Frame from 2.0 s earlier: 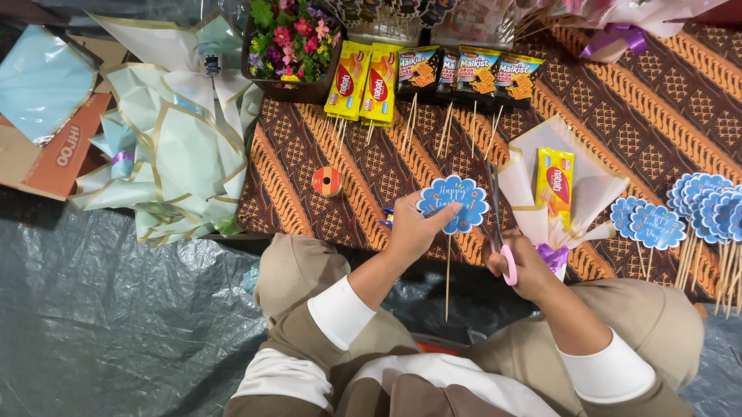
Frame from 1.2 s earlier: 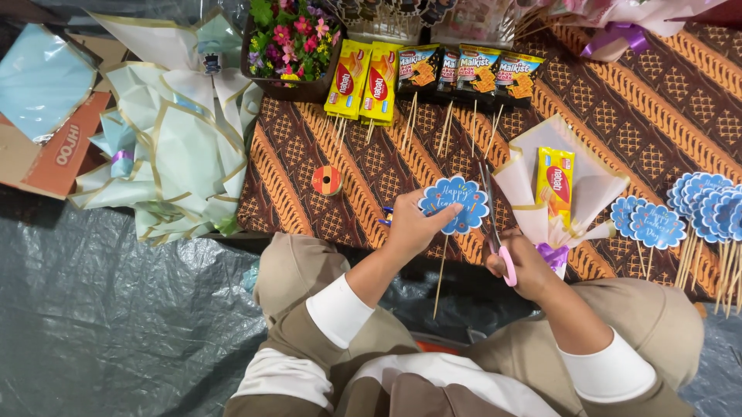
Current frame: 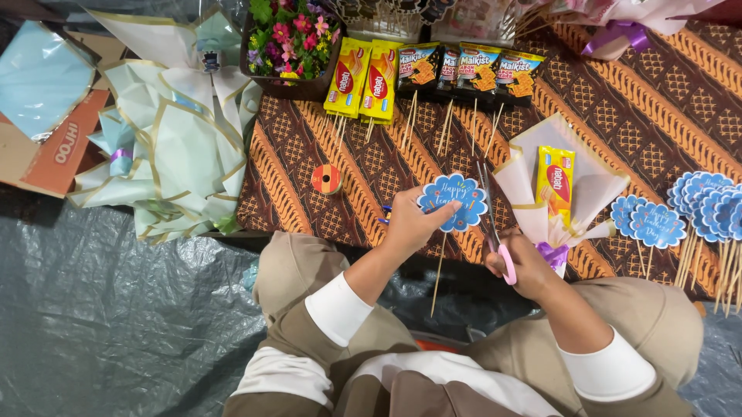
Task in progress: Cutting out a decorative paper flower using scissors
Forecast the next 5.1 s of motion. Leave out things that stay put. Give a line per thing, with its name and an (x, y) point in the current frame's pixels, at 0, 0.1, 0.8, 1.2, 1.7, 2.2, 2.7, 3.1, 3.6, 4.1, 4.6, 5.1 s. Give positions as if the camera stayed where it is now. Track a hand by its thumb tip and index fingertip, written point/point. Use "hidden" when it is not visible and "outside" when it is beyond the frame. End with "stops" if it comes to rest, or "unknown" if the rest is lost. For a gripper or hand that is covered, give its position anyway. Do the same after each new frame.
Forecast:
blue paper flower on a wooden skewer: (453, 203) (453, 203) (451, 202) (453, 204) (455, 207) (457, 206) (458, 209) (466, 229) (502, 197) (498, 200) (442, 168) (440, 181)
pink-handled scissors: (495, 229) (495, 229) (496, 228) (495, 228) (547, 212) (499, 231) (515, 217) (553, 213) (595, 213) (587, 216) (516, 214) (535, 226)
left hand: (457, 208)/(452, 204) (458, 208)/(452, 203) (454, 204)/(449, 202) (456, 208)/(451, 199) (462, 213)/(456, 194) (466, 215)/(457, 185) (463, 217)/(458, 177) (468, 238)/(479, 193) (487, 263)/(496, 255) (461, 205)/(466, 194) (396, 162)/(410, 161) (402, 164)/(411, 154)
right hand: (483, 253)/(501, 277) (483, 253)/(501, 277) (485, 254)/(498, 276) (485, 256)/(497, 276) (523, 223)/(498, 241) (486, 264)/(497, 276) (486, 239)/(500, 265) (489, 235)/(497, 237) (524, 211)/(527, 220) (521, 217)/(524, 224) (505, 238)/(488, 268) (490, 236)/(507, 250)

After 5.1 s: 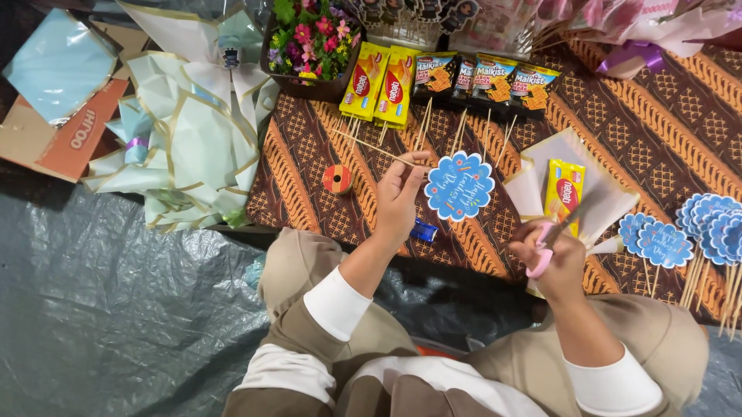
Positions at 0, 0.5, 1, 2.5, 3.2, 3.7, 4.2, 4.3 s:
blue paper flower on a wooden skewer: (459, 186) (446, 184) (454, 211) (461, 217) stops
pink-handled scissors: (552, 235) (487, 257) (477, 266) stops
left hand: (423, 168)/(432, 158) (411, 163)/(413, 138) (435, 177)/(440, 152) (445, 183)/(451, 159) stops
right hand: (506, 243)/(522, 258) (496, 287)/(504, 298) (493, 295)/(506, 308) (491, 296)/(507, 311) stops

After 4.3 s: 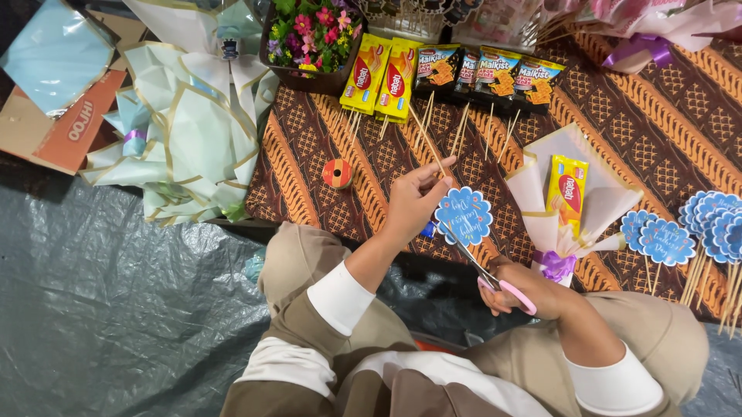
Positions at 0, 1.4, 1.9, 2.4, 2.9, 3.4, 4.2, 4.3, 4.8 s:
blue paper flower on a wooden skewer: (464, 217) (463, 207) (463, 201) (464, 198) (464, 196) (454, 178) (498, 202) (505, 210) (480, 253)
pink-handled scissors: (478, 268) (482, 260) (485, 257) (486, 255) (486, 253) (492, 249) (581, 219) (585, 222) (549, 226)
left hand: (450, 183)/(456, 159) (440, 176)/(445, 152) (434, 174)/(439, 152) (433, 172)/(438, 153) (434, 172)/(439, 152) (415, 163)/(419, 154) (457, 192)/(460, 191) (466, 200)/(469, 198) (478, 217)/(507, 227)
right hand: (493, 300)/(510, 312) (495, 291)/(510, 309) (500, 289)/(510, 305) (499, 288)/(509, 304) (501, 288)/(510, 304) (499, 285)/(505, 297) (518, 232)/(515, 228) (522, 232)/(520, 227) (501, 260)/(512, 256)

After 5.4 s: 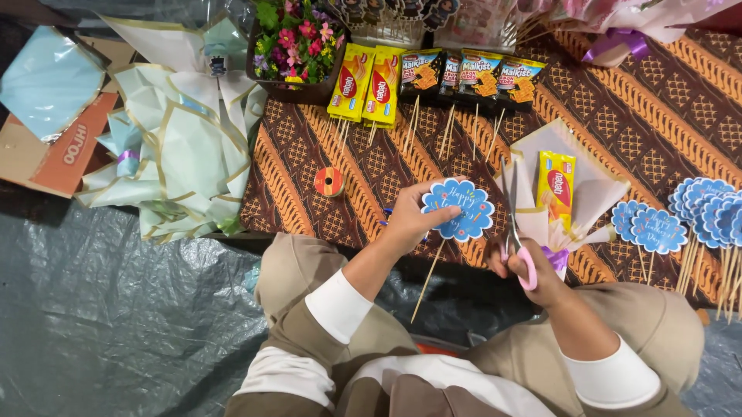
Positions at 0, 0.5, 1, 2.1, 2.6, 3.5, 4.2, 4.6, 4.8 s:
pink-handled scissors: (514, 228) (502, 235) (505, 233) (495, 236) (495, 235) stops
left hand: (461, 216)/(457, 188) (458, 213)/(458, 186) (456, 210)/(457, 185) (449, 205)/(445, 179) (454, 207)/(450, 182) stops
right hand: (511, 256)/(502, 276) (506, 268)/(498, 283) (511, 263)/(499, 282) (495, 265)/(489, 280) (493, 261)/(487, 278) (489, 258)/(485, 277) (483, 255)/(483, 278) stops

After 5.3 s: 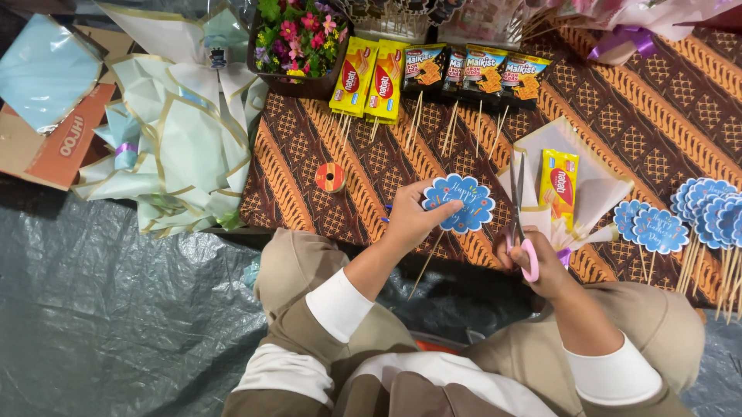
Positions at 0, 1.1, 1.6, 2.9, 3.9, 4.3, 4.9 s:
blue paper flower on a wooden skewer: (458, 204) (462, 210) (461, 209) (462, 208) (459, 206) (473, 223) (478, 225)
pink-handled scissors: (517, 219) (501, 233) (499, 232) (499, 230) (531, 209) (572, 214) (573, 216)
left hand: (456, 209)/(455, 194) (460, 214)/(456, 196) (459, 214)/(453, 196) (459, 212)/(453, 197) (459, 208)/(457, 202) (471, 229)/(466, 218) (473, 229)/(474, 217)
right hand: (509, 249)/(508, 271) (494, 261)/(504, 275) (492, 261)/(496, 275) (493, 263)/(498, 282) (492, 228)/(495, 258) (510, 223)/(509, 239) (510, 229)/(512, 237)

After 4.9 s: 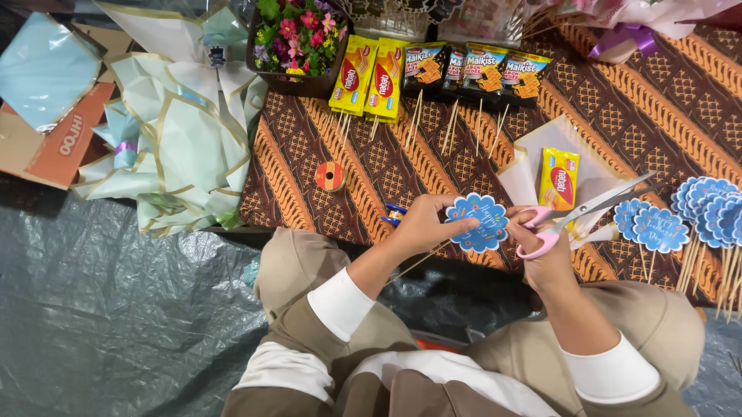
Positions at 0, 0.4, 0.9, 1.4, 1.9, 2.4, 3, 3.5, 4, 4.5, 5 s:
blue paper flower on a wooden skewer: (478, 224) (506, 208) (483, 213) (479, 213) (476, 221) (473, 219) (456, 203) (454, 205) stops
pink-handled scissors: (574, 214) (598, 217) (577, 226) (577, 224) (570, 230) (573, 227) (497, 235) (491, 236) stops
left hand: (473, 227)/(474, 216) (476, 229)/(485, 200) (479, 221)/(474, 236) (475, 215)/(478, 225) (479, 224)/(477, 227) (474, 222)/(474, 219) (459, 203)/(456, 201) (457, 206)/(456, 205) stops
right hand: (510, 227)/(512, 236) (540, 221)/(547, 225) (508, 233)/(520, 240) (510, 226)/(509, 230) (499, 233)/(505, 235) (504, 231)/(509, 256) (481, 257)/(486, 281) stops

